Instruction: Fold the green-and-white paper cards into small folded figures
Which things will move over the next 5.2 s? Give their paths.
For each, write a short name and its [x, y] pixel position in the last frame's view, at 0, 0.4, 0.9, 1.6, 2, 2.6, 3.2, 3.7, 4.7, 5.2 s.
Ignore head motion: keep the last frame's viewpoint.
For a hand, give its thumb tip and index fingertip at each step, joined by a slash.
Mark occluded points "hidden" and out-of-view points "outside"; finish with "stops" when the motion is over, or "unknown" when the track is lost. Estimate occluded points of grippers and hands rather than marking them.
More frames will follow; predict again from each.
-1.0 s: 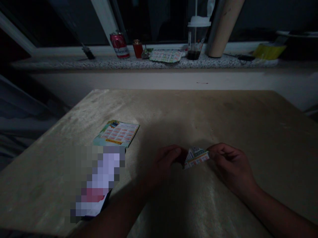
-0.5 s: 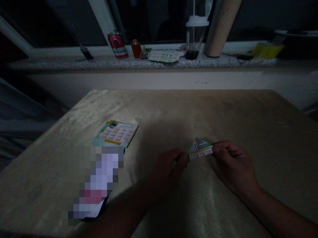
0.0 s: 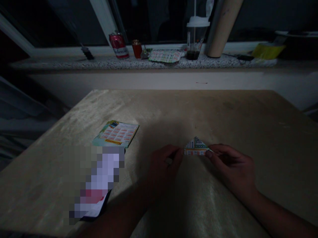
small folded green-and-white paper card: [196, 147] [195, 147] [192, 149] [190, 150] [193, 154] [205, 159] [209, 163] [209, 163] [208, 163] [208, 173]
left hand: [182, 151]/[183, 158] [181, 152]/[183, 152] [187, 158]/[185, 151] [185, 157]/[189, 148] [187, 160]/[192, 150] [197, 172]/[206, 166] [199, 177]/[211, 173] [198, 178]/[211, 172] [200, 178]/[210, 171] [207, 179]/[214, 170]
right hand: [207, 154]/[209, 151] [204, 154]/[203, 151] [200, 157]/[199, 151] [198, 156]/[196, 154] [201, 156]/[198, 153] [201, 157]/[203, 159] [203, 160]/[205, 162] [202, 164]/[205, 165] [199, 166]/[201, 167] [201, 165]/[205, 171]

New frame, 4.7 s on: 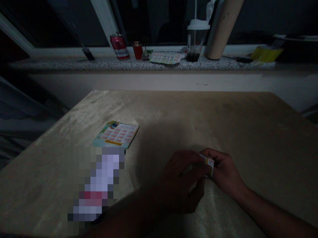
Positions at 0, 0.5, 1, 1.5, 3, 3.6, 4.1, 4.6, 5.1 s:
small folded green-and-white paper card: [208, 165] [209, 174] [206, 179] [194, 162] [200, 175] [199, 166] [198, 158] [193, 161] [193, 164]
left hand: [201, 179]/[211, 172] [208, 180]/[214, 171] [206, 181]/[213, 169] [202, 173]/[194, 153] [193, 180]/[196, 182] [190, 172]/[195, 170] [188, 160]/[191, 159] [194, 170]/[192, 155] [193, 164]/[192, 163]
right hand: [199, 167]/[202, 168] [201, 167]/[205, 172] [199, 170]/[201, 174] [207, 165]/[197, 154] [208, 183]/[209, 186] [204, 174]/[207, 173] [203, 164]/[208, 166] [198, 168]/[204, 166] [196, 167]/[196, 169]

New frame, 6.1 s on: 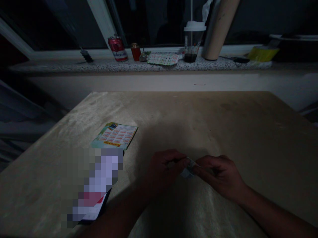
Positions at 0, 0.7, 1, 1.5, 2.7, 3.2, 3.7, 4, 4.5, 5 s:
small folded green-and-white paper card: [189, 167] [196, 167] [197, 171] [196, 171] [198, 165] [197, 161] [190, 154] [191, 154] [189, 166] [190, 169]
left hand: [188, 162]/[189, 168] [189, 165]/[188, 171] [193, 167]/[190, 171] [192, 167]/[188, 169] [189, 165]/[193, 170] [189, 163]/[188, 167] [193, 163]/[189, 158] [194, 162]/[189, 158] [192, 167]/[188, 171] [190, 168]/[189, 173]
right hand: [193, 169]/[193, 174] [195, 162]/[195, 165] [195, 166]/[195, 167] [195, 164]/[196, 170] [193, 167]/[194, 173] [192, 167]/[194, 168] [194, 161]/[194, 158] [195, 162]/[196, 164] [194, 170]/[195, 172] [194, 169]/[196, 174]

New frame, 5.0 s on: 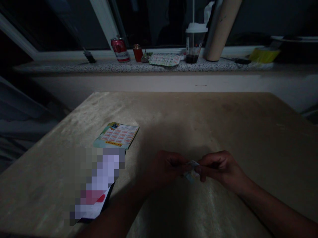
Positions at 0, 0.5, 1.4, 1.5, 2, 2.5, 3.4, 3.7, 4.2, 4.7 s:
small folded green-and-white paper card: [191, 169] [192, 175] [193, 181] [194, 180] [193, 168] [191, 168] [190, 170] [190, 171] [195, 172] [194, 172]
left hand: [192, 168]/[190, 173] [192, 167]/[194, 170] [193, 170]/[194, 173] [193, 170]/[194, 173] [187, 162]/[188, 165] [190, 166]/[189, 167] [193, 168]/[193, 170] [193, 167]/[192, 169] [194, 166]/[194, 167] [192, 167]/[193, 169]
right hand: [195, 170]/[197, 175] [196, 170]/[195, 173] [196, 174]/[196, 178] [196, 174]/[195, 178] [200, 162]/[199, 166] [194, 165]/[197, 174] [196, 169]/[194, 173] [196, 169]/[195, 173] [200, 168]/[197, 170] [198, 166]/[195, 169]

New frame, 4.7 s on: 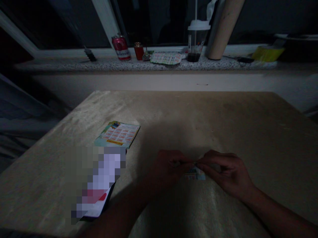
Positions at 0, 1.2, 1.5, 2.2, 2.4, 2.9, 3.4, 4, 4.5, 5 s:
small folded green-and-white paper card: [195, 172] [197, 161] [194, 157] [200, 164] [202, 165] [201, 169] [198, 170] [200, 173] [194, 169] [195, 168]
left hand: [194, 166]/[195, 169] [200, 171]/[197, 166] [198, 165]/[195, 166] [194, 171]/[192, 173] [195, 168]/[195, 167] [193, 166]/[192, 169] stops
right hand: [199, 166]/[197, 169] [204, 156]/[204, 158] [203, 160]/[205, 158] [195, 167]/[197, 165] [197, 168]/[198, 166] [195, 169]/[198, 171] [195, 169]/[194, 171] [196, 168]/[194, 172] [198, 168]/[195, 168] [198, 167]/[191, 167]

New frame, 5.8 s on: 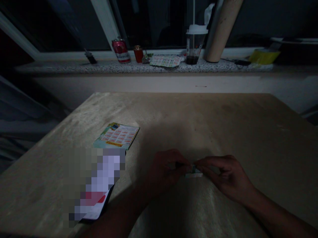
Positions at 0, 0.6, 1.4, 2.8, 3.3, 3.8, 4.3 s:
small folded green-and-white paper card: [194, 171] [194, 170] [197, 165] [193, 173] [195, 174] [194, 175] [195, 181]
left hand: [191, 168]/[192, 170] [189, 166]/[189, 165] [193, 170]/[192, 168] [194, 171]/[193, 174] [188, 173]/[190, 180] [192, 169]/[195, 171] [194, 174]/[194, 176]
right hand: [198, 168]/[192, 170] [199, 166]/[195, 168] [195, 167]/[196, 168] [196, 170]/[194, 171] [196, 171]/[196, 176] [196, 171]/[193, 173] [197, 176]/[194, 178]

